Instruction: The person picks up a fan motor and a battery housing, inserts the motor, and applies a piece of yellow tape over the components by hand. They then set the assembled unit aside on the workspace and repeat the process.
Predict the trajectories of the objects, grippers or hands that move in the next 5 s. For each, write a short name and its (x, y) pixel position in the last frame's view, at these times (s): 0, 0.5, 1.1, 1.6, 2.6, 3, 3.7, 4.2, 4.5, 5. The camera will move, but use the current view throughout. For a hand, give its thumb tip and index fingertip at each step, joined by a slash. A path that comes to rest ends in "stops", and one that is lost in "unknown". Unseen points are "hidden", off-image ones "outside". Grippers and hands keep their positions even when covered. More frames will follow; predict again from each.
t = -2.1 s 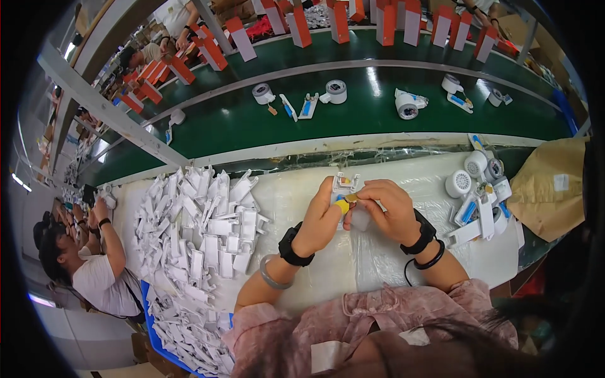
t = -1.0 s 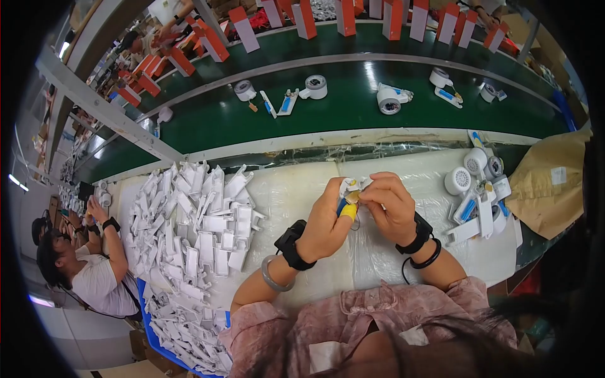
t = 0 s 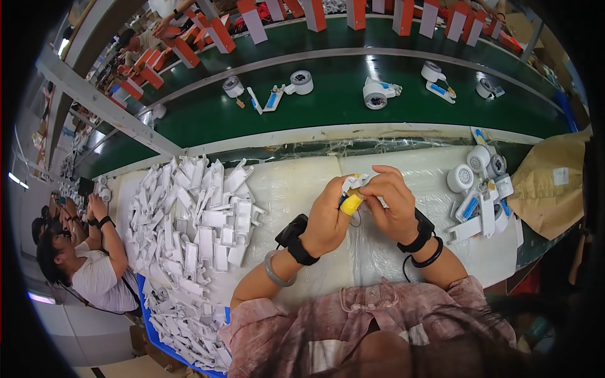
white fan motor wired to battery housing: (352, 188) (357, 186) (354, 188) (371, 152) (352, 82) stops
white fan motor wired to battery housing: (293, 87) (293, 87) (293, 87) (293, 87) (276, 119) (344, 179) (354, 174) (346, 182) (342, 183) (342, 185)
left hand: (354, 201)/(355, 180) (356, 196)/(358, 185) (352, 198)/(357, 190) (278, 124)/(278, 118) (254, 145)/(261, 129) (306, 233)/(308, 222) (331, 212)/(324, 190) (338, 180)/(346, 174) (339, 188)/(347, 176) (341, 200)/(347, 178)
right hand: (367, 194)/(364, 191) (368, 195)/(365, 191) (363, 198)/(361, 195) (399, 137)/(399, 132) (376, 172)/(371, 149) (361, 196)/(350, 180) (356, 185)/(350, 182) (363, 179)/(362, 174) (361, 186)/(357, 179) (361, 192)/(358, 187)

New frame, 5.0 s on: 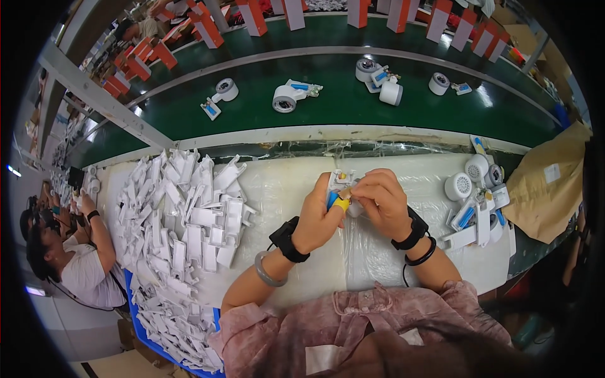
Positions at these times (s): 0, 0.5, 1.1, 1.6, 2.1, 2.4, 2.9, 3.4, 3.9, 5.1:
white fan motor wired to battery housing: (342, 191) (343, 192) (342, 191) (342, 190) (379, 169) (421, 101) stops
white fan motor wired to battery housing: (289, 96) (289, 96) (289, 96) (289, 96) (289, 96) (289, 96) (257, 97) (376, 177) (384, 208) (349, 173)
left hand: (337, 203)/(344, 181) (340, 205)/(345, 183) (347, 201)/(347, 180) (341, 195)/(344, 190) (327, 180)/(328, 159) (281, 137)/(273, 119) (254, 117)/(236, 99) (340, 197)/(331, 169) (343, 200)/(350, 156) (330, 172)/(343, 170)
right hand: (358, 196)/(356, 192) (358, 197)/(357, 192) (358, 196)/(357, 191) (353, 198)/(350, 194) (387, 158)/(388, 150) (403, 147)/(415, 124) (375, 169)/(371, 151) (361, 173)/(353, 175) (369, 180)/(361, 200) (366, 187)/(368, 183)

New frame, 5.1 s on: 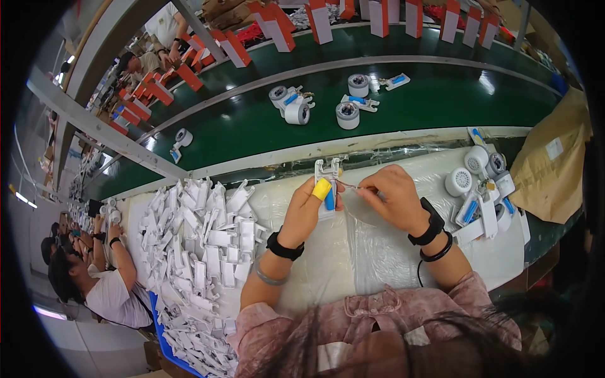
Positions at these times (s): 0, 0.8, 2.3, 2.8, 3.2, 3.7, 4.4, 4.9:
white fan motor wired to battery housing: (296, 110) (296, 110) (296, 110) (296, 110) (296, 110) (240, 122) (217, 131) (263, 144)
white fan motor wired to battery housing: (328, 186) (337, 195) (339, 196) (343, 195) (346, 194) (385, 81) stops
white fan motor wired to battery housing: (280, 97) (280, 97) (280, 97) (280, 97) (280, 97) (280, 97) (240, 131) (295, 144)
left hand: (325, 186)/(339, 183) (340, 208)/(344, 184) (351, 207)/(349, 185) (351, 205)/(351, 186) (346, 195)/(352, 184) (247, 130)/(227, 122) (212, 128)/(210, 124) (251, 141)/(255, 128)
right hand: (362, 196)/(363, 192) (357, 199)/(357, 193) (361, 200)/(358, 197) (361, 201)/(358, 198) (360, 189)/(356, 186) (399, 145)/(406, 124) (368, 186)/(362, 172) (367, 186)/(363, 173)

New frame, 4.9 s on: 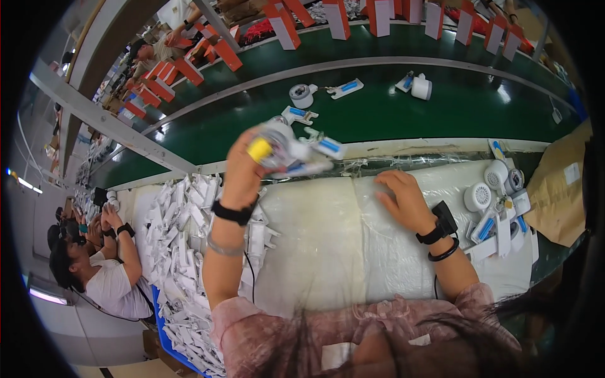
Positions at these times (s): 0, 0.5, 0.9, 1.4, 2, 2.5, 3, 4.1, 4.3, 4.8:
white fan motor wired to battery housing: (279, 153) (368, 242) (364, 183) (411, 111) (391, 113) stops
white fan motor wired to battery housing: (312, 149) (323, 158) (323, 158) (323, 158) (338, 148) (364, 212) (369, 258) stops
white fan motor wired to battery housing: (314, 94) (314, 94) (314, 94) (314, 94) (314, 94) (314, 94) (269, 103) (377, 197) (386, 202) (400, 226)
left hand: (264, 143)/(268, 129) (346, 235)/(349, 207) (331, 155)/(334, 147) (386, 104)/(372, 91) (352, 153)/(344, 137) (366, 225)/(378, 214) (290, 107)/(290, 91) (357, 164)/(347, 153) (336, 165)/(344, 150) (372, 234)/(376, 183)
right hand: (383, 195)/(380, 181) (383, 192)/(380, 180) (383, 186)/(381, 176) (379, 197)/(375, 185) (380, 196)/(376, 184) (396, 178)/(393, 171) (392, 184)/(388, 177) (366, 207)/(358, 196) (382, 200)/(372, 194) (393, 191)/(386, 189)

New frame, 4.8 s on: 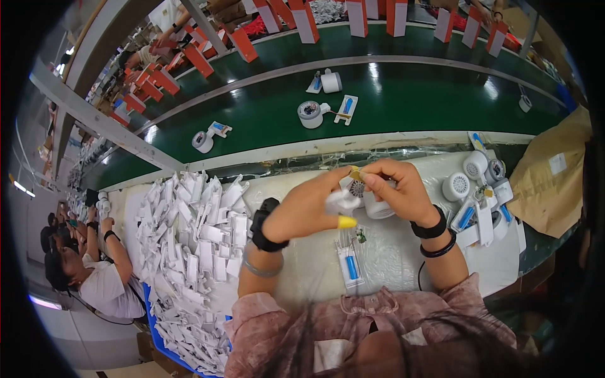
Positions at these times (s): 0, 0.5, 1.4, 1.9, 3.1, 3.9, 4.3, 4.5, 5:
white fan motor wired to battery housing: (359, 200) (347, 188) (344, 180) (350, 178) stops
left hand: (349, 222)/(353, 173) (334, 188)/(336, 157) (343, 187)/(351, 160) (352, 182)/(352, 159) (346, 194)/(354, 162) (347, 194)/(356, 166) (347, 193)/(356, 168) (348, 192)/(356, 167) (363, 189)/(357, 164)
right hand: (367, 179)/(362, 178) (367, 201)/(365, 193) (365, 179)/(365, 171) (381, 170)/(385, 167) (367, 182)/(366, 178) (368, 182)/(366, 176) (366, 183)/(364, 178) stops

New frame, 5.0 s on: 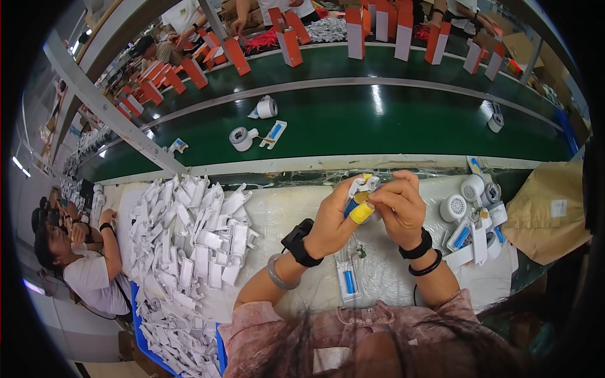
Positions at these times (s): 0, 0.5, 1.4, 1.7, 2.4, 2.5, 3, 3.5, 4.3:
white fan motor wired to battery housing: (348, 256) (348, 256) (348, 256) (348, 256) (348, 256) (348, 256) (348, 256) (355, 235) (350, 244)
white fan motor wired to battery housing: (360, 194) (360, 194) (363, 195) (362, 196) (361, 193) (359, 193) (351, 194) (300, 132) (276, 138)
left hand: (367, 205)/(363, 181) (367, 204)/(363, 179) (365, 200)/(366, 182) (362, 199)/(365, 186) (352, 189)/(358, 181) (353, 189)/(356, 183) (341, 183)/(340, 177) (300, 140)/(274, 114) (347, 266)/(343, 244)
right hand: (371, 202)/(372, 198) (371, 202)/(371, 198) (374, 200)/(374, 196) (373, 199)/(372, 195) (384, 177)/(367, 168) (384, 176)/(364, 170) (386, 174)/(367, 169) (358, 221)/(352, 212) (358, 241)/(355, 240)

